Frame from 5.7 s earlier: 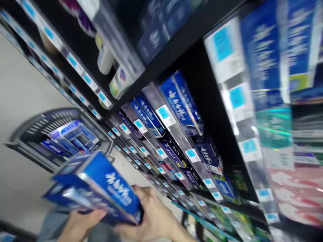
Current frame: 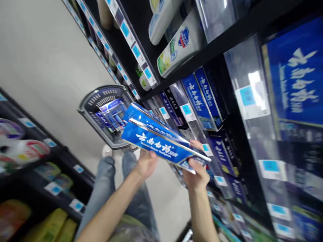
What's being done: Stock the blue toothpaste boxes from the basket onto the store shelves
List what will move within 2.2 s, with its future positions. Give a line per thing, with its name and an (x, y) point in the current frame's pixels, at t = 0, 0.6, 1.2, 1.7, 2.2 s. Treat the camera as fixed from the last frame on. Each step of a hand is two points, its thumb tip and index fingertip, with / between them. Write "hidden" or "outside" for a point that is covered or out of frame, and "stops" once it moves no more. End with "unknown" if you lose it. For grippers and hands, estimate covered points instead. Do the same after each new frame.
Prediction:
blue toothpaste box with dark end: (161, 145) (124, 140) (153, 124) (154, 128) outside
blue toothpaste box with green end: (156, 123) (122, 123) (126, 144) (124, 140) (160, 146)
left hand: (157, 150)/(160, 131) (114, 137)/(118, 125) (134, 141)/(125, 129) (137, 140)/(130, 130) (177, 154)/(164, 146)
right hand: (190, 161)/(191, 144) (153, 154)/(157, 137) (186, 134)/(179, 128) (193, 144)/(188, 137) outside

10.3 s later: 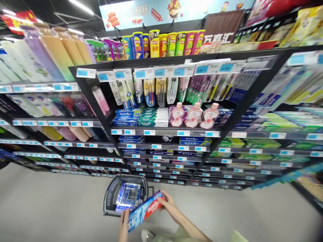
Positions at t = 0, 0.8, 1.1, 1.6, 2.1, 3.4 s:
red and blue Colgate toothpaste box: (145, 210) (213, 198) (218, 200) (203, 207) (204, 205) (215, 221)
left hand: (133, 204)/(135, 201) (201, 209)/(182, 185) (213, 226)/(196, 203) (213, 208)/(198, 198) (209, 209)/(199, 202) (198, 215)/(191, 209)
right hand: (158, 197)/(157, 192) (241, 192)/(227, 186) (238, 193)/(231, 184) (220, 214)/(210, 198) (225, 206)/(215, 194) (228, 212)/(222, 210)

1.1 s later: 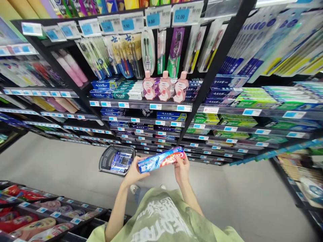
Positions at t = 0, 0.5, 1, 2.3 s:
red and blue Colgate toothpaste box: (161, 160) (151, 165) (152, 163) (162, 175)
left hand: (148, 175)/(144, 161) (157, 165)/(153, 159) (153, 165)/(151, 162) (148, 170)/(147, 167)
right hand: (177, 155)/(180, 150) (160, 169)/(160, 159) (166, 164)/(166, 157) (174, 170)/(173, 170)

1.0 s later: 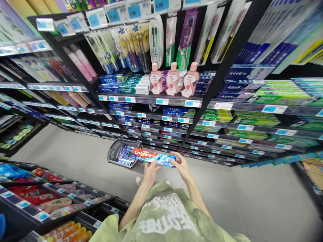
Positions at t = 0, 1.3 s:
red and blue Colgate toothpaste box: (155, 158) (165, 170)
right hand: (170, 160)/(170, 153) (178, 167)/(177, 166)

